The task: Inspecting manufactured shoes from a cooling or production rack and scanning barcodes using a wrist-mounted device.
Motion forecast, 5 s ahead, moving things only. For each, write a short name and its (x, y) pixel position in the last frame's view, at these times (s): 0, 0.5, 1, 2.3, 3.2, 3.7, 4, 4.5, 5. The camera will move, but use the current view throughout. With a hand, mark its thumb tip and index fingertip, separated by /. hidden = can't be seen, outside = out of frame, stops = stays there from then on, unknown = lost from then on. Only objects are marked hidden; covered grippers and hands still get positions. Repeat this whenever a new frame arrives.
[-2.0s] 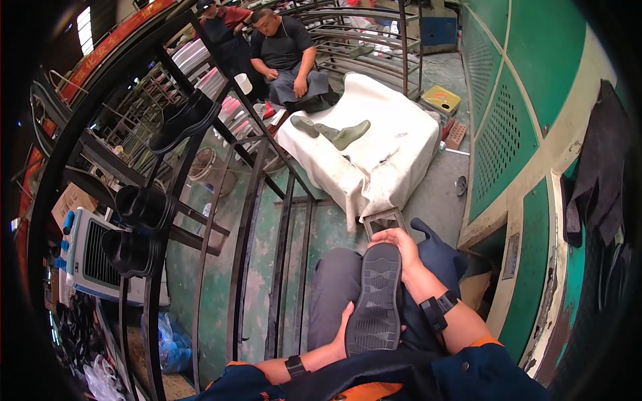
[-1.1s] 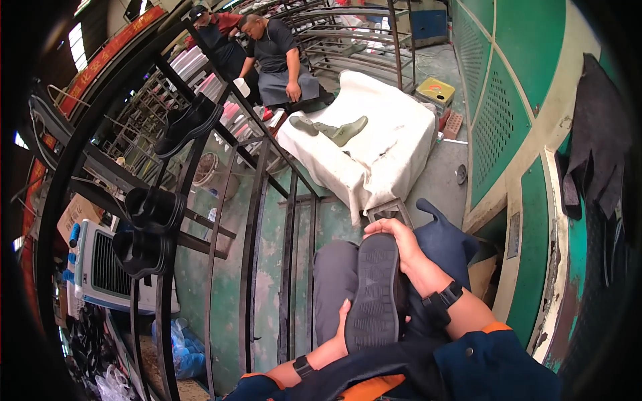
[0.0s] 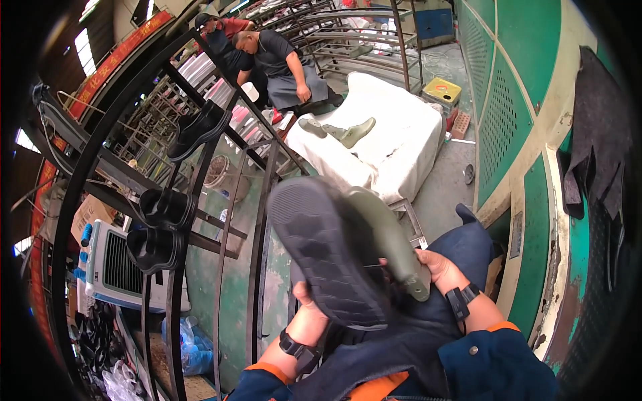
black slip-on shoe: (329, 256) (311, 269) (377, 257) (164, 177) stops
green shoe last: (389, 241) (363, 138) (354, 148) stops
black slip-on shoe: (199, 130) (199, 130) (199, 130) (185, 134) (177, 141) (178, 152) stops
left hand: (295, 290)/(339, 243) (293, 299)/(326, 263) (374, 285)/(370, 246) (222, 129)/(205, 98) (199, 148)/(197, 137) (324, 256)/(321, 243) (323, 249)/(318, 238) (319, 244)/(314, 233) (334, 238)/(326, 227)
right hand: (414, 252)/(386, 255) (385, 173)/(378, 172) (397, 230)/(371, 233) (401, 237)/(393, 238) (390, 250)/(385, 249) (388, 226)/(382, 224) (370, 186)/(368, 180) unknown

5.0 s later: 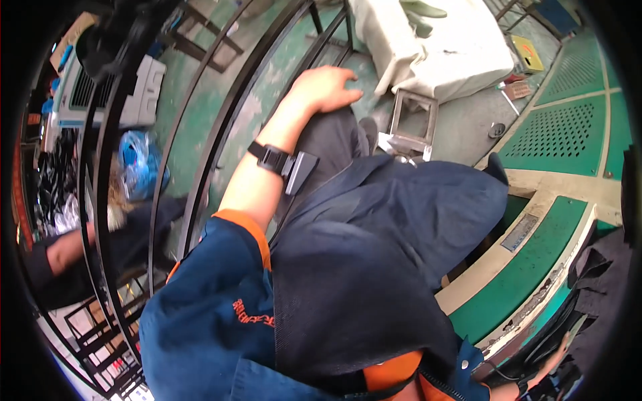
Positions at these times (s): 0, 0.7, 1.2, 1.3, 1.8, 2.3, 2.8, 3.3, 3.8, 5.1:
black slip-on shoe: hidden hidden hidden hidden (508, 250) (384, 197) (378, 192) (381, 196) (380, 194) (394, 180)
left hand: (355, 96)/(348, 79) (348, 100)/(343, 84) (405, 141)/(415, 130) (433, 165)/(448, 156) (482, 278)/(500, 197) (359, 171)/(382, 195) (404, 106)/(407, 116) (401, 124)/(407, 136) (391, 128)/(400, 136) (365, 167)/(395, 191)
right hand: (569, 334)/(567, 330) (548, 235)/(541, 222) (601, 145)/(584, 114) unknown

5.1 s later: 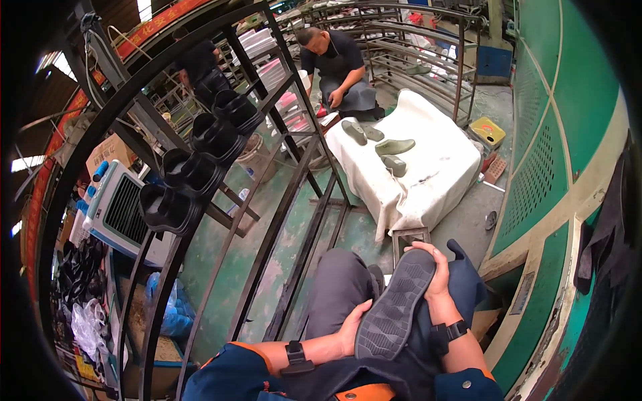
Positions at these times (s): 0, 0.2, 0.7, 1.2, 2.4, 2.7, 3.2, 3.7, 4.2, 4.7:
black slip-on shoe: (395, 304) (396, 304) (393, 310) (389, 317) (355, 266) (397, 267) (398, 270) (197, 215) (137, 293) (123, 290)
left hand: (371, 300)/(401, 312) (374, 299)/(401, 309) (371, 308)/(402, 314) (362, 313)/(395, 318) (326, 331)/(304, 254) (364, 314)/(386, 283) (402, 330)/(392, 320) (264, 302)/(258, 291) (141, 288)/(125, 282) (173, 277)/(132, 264)
right hand: (437, 249)/(414, 245) (430, 247)/(409, 248) (418, 248)/(398, 250) (422, 239)/(399, 245) (390, 259)/(374, 263) (417, 260)/(383, 271) (421, 263)/(397, 263) (410, 246)/(391, 246) (408, 257)/(395, 260) (411, 259)/(398, 262)

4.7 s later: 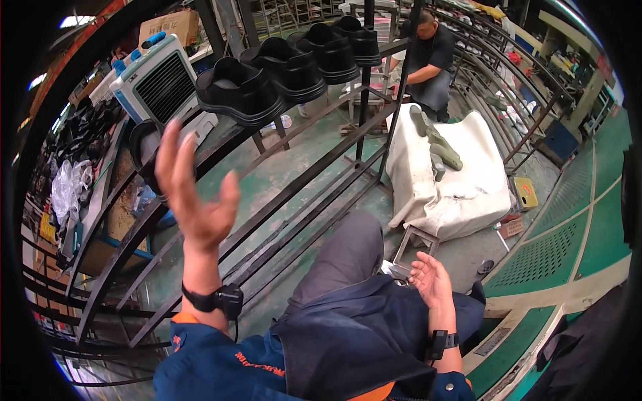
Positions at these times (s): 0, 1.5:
left hand: (225, 165)/(186, 126) (318, 174)/(316, 152)
right hand: (432, 258)/(419, 255) (548, 314)/(542, 305)

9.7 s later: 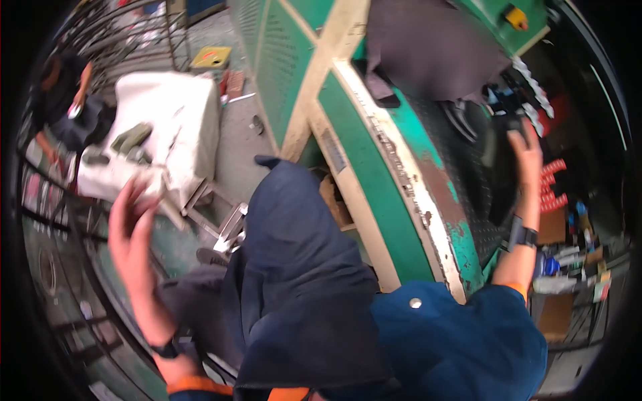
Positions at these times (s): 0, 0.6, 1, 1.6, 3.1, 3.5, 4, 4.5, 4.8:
black slip-on shoe: (502, 168) (272, 252) (264, 268) (254, 263) (248, 274) (246, 278) (230, 244) (229, 245) (234, 256)
left hand: (144, 213)/(132, 178) (244, 248)/(249, 230) (244, 272)/(244, 260) (204, 217)/(201, 214) (206, 231)/(218, 225) (197, 235)/(212, 226) (194, 272)/(210, 235) (189, 269)/(219, 243) (194, 284)/(226, 256)
right hand: (517, 136)/(525, 123) (272, 159)/(251, 177) (248, 202)/(241, 216) (222, 210)/(214, 218) (216, 226)/(209, 237) (210, 230)/(201, 241) (221, 176)/(208, 198) (222, 186)/(212, 194) (223, 189)/(212, 196)

